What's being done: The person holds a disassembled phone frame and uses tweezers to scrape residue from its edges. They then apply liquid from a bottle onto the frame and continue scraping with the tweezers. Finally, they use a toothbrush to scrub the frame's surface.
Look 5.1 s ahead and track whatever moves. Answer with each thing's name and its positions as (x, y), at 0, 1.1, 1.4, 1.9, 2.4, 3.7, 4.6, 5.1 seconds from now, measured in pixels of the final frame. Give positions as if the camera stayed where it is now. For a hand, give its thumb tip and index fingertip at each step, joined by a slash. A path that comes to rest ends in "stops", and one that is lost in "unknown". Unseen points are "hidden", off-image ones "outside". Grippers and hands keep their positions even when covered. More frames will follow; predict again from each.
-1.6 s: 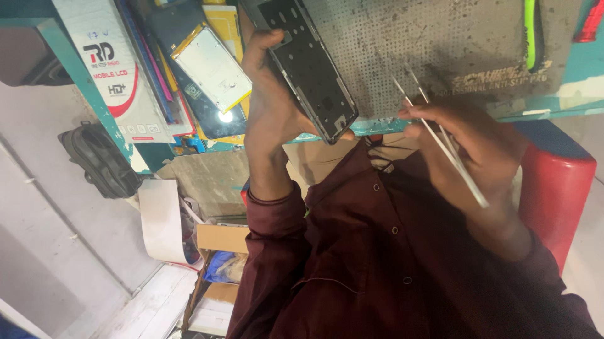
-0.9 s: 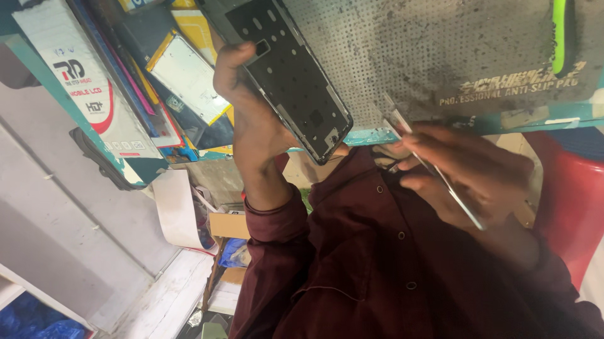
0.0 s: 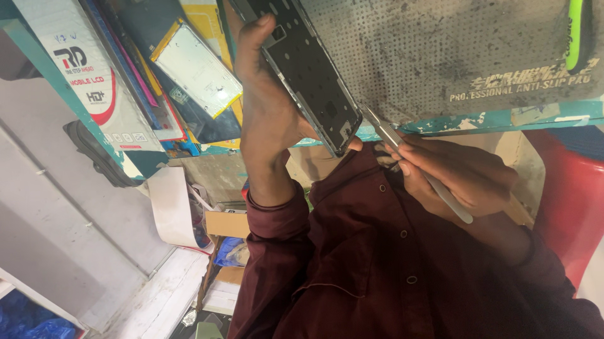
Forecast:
metal tweezers: (415, 165) (411, 150) (414, 153) (404, 147) (394, 135) (383, 136) (385, 132) (379, 123)
left hand: (362, 145)/(257, 17) (358, 138)/(257, 25) (359, 140)/(262, 22) (361, 140)/(259, 20) (359, 141)/(262, 31) (359, 143)/(263, 19) (353, 154)/(256, 32) (357, 147)/(279, 31)
right hand: (404, 157)/(409, 148) (399, 145)/(402, 129) (396, 148)/(399, 128) (390, 144)/(392, 124) (382, 140)/(382, 119) (364, 125)/(369, 112) (366, 130)/(373, 114) (356, 118)/(363, 103)

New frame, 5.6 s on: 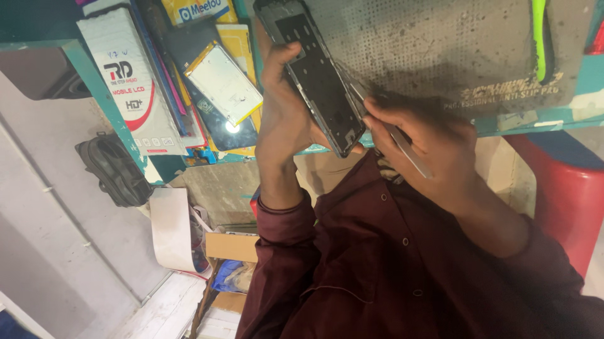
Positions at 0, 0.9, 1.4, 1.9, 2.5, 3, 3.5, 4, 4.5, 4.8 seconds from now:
black phone frame: (311, 72) (308, 68) (309, 69) (307, 78) (312, 77) (310, 82) (279, 149) (265, 232) (250, 253) (232, 227)
metal tweezers: (387, 124) (421, 171) (426, 158) (453, 168) (415, 174) (442, 211) (359, 71) (346, 74) stops
green and black toothbrush: (539, 24) (539, 24) (539, 24) (539, 24) (539, 24) (539, 24) (539, 24) outside (377, 200) (370, 273)
left hand: (362, 149)/(293, 48) (360, 145)/(285, 43) (361, 146)/(287, 43) (364, 156)/(280, 49) (361, 141)/(284, 53) (359, 156)/(286, 63) (303, 154)/(224, 104) (321, 264)/(216, 233) (290, 268)/(201, 238) (245, 226)/(176, 193)
right hand: (364, 116)/(368, 97) (407, 168)/(410, 152) (412, 157)/(418, 137) (441, 158)/(441, 143) (429, 179)/(415, 171) (449, 188)/(444, 184) (424, 78)/(384, 62) (545, 11)/outside (380, 160)/(348, 157) (372, 234)/(342, 232)

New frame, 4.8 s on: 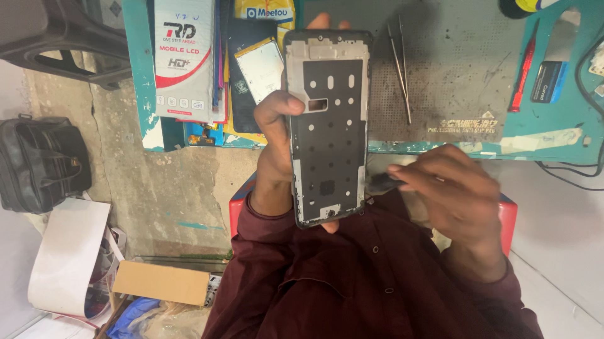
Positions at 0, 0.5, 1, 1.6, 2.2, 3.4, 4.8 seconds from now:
black phone frame: (327, 127) (322, 121) (325, 118) (330, 105) (336, 102) (353, 136) (338, 165)
green and black toothbrush: (415, 186) (403, 191) (396, 201) (422, 158) (425, 178) (425, 156) (450, 21)
black bottle: (525, 6) (525, 6) (525, 6) (525, 6) (525, 6) (525, 6) (514, 18)
left hand: (333, 132)/(299, 84) (282, 83)/(321, 13) (302, 84)/(303, 34) (353, 187)/(311, 80) (364, 183)/(329, 94) (366, 212)/(342, 131) (342, 255)/(315, 159)
right hand: (404, 173)/(397, 155) (390, 179)/(388, 167) (393, 191)/(388, 179) (421, 159)/(410, 137) (409, 175)/(412, 151) (400, 122)/(390, 111) (465, 50)/outside

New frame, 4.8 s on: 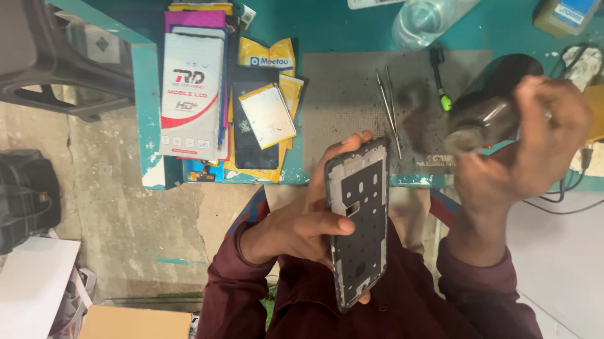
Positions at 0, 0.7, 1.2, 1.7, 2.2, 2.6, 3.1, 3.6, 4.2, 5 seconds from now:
black phone frame: (360, 218) (362, 217) (366, 220) (368, 220) (368, 220) (369, 219) (369, 218) (364, 214) (362, 211) (360, 205)
black bottle: (497, 101) (500, 108) (508, 111) (513, 112) (515, 114) (517, 115) (514, 117) (506, 126) (502, 136) (493, 145)
left hand: (360, 302)/(351, 221) (358, 305)/(366, 216) (362, 301)/(374, 226) (364, 300)/(376, 227) (364, 299)/(377, 225) (363, 301)/(376, 223) (363, 293)/(379, 222) (362, 297)/(369, 218) (360, 299)/(367, 215) (366, 293)/(363, 206)
right hand: (454, 117)/(522, 91) (454, 128)/(459, 125) (473, 134)/(458, 129) (466, 139)/(456, 136) (458, 135)/(452, 141) (457, 139)/(454, 143) (454, 139)/(448, 146) (436, 148)/(445, 158) (432, 157)/(443, 168) (436, 165)/(435, 174)

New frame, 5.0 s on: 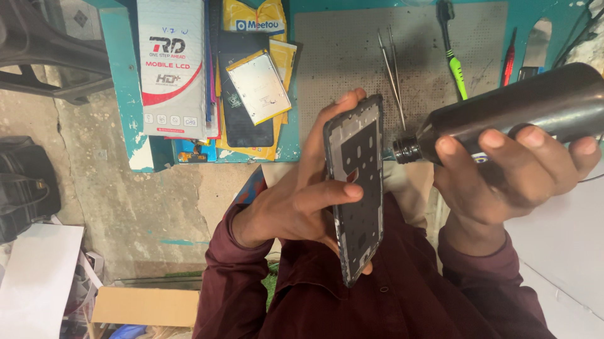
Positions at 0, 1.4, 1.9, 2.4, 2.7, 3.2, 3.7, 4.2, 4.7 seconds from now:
black phone frame: (356, 186) (344, 177) (342, 173) (344, 174) (345, 174) (345, 173) (344, 170) (345, 167) (347, 163)
black bottle: (506, 113) (486, 142) (478, 153) (485, 148) (483, 150) (482, 158) (481, 164) (485, 166) (478, 170)
left hand: (364, 278)/(357, 190) (367, 267)/(343, 181) (367, 261)/(342, 173) (371, 263)/(346, 173) (370, 264)/(345, 177) (370, 263)/(345, 177) (371, 259)/(348, 170) (375, 258)/(344, 167) (377, 253)/(347, 164)
right hand: (440, 138)/(439, 149) (425, 160)/(422, 180) (420, 173)/(417, 190) (426, 166)/(423, 182) (427, 171)/(423, 184) (422, 174)/(419, 193) (424, 178)/(422, 201) (430, 171)/(425, 200) (423, 175)/(424, 201)

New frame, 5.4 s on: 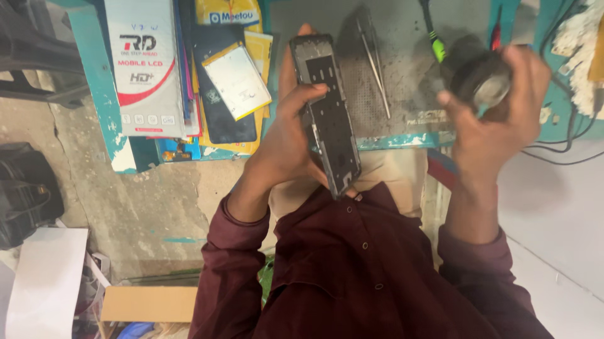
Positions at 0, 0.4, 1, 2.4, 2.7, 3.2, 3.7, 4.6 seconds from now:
black phone frame: (327, 115) (327, 96) (334, 91) (334, 106) (331, 106) (342, 103) (346, 92) (344, 93)
metal tweezers: (375, 68) (375, 68) (389, 73) (383, 32) (380, 31) (377, 30) (363, 25) (373, 42)
black bottle: (477, 75) outside outside hidden hidden hidden hidden hidden
left hand: (351, 196)/(321, 83) (352, 162)/(319, 63) (350, 155)/(327, 47) (348, 146)/(333, 69) (341, 141)/(328, 74) (356, 165)/(343, 70) (365, 158)/(345, 53) (361, 157)/(343, 55)
right hand: (442, 96)/(502, 59) (474, 0)/outside (387, 85)/(384, 70) (354, 53)/(373, 31) (354, 49)/(375, 30) (353, 49)/(373, 26) (349, 38)/(362, 22) (354, 57)/(366, 40)

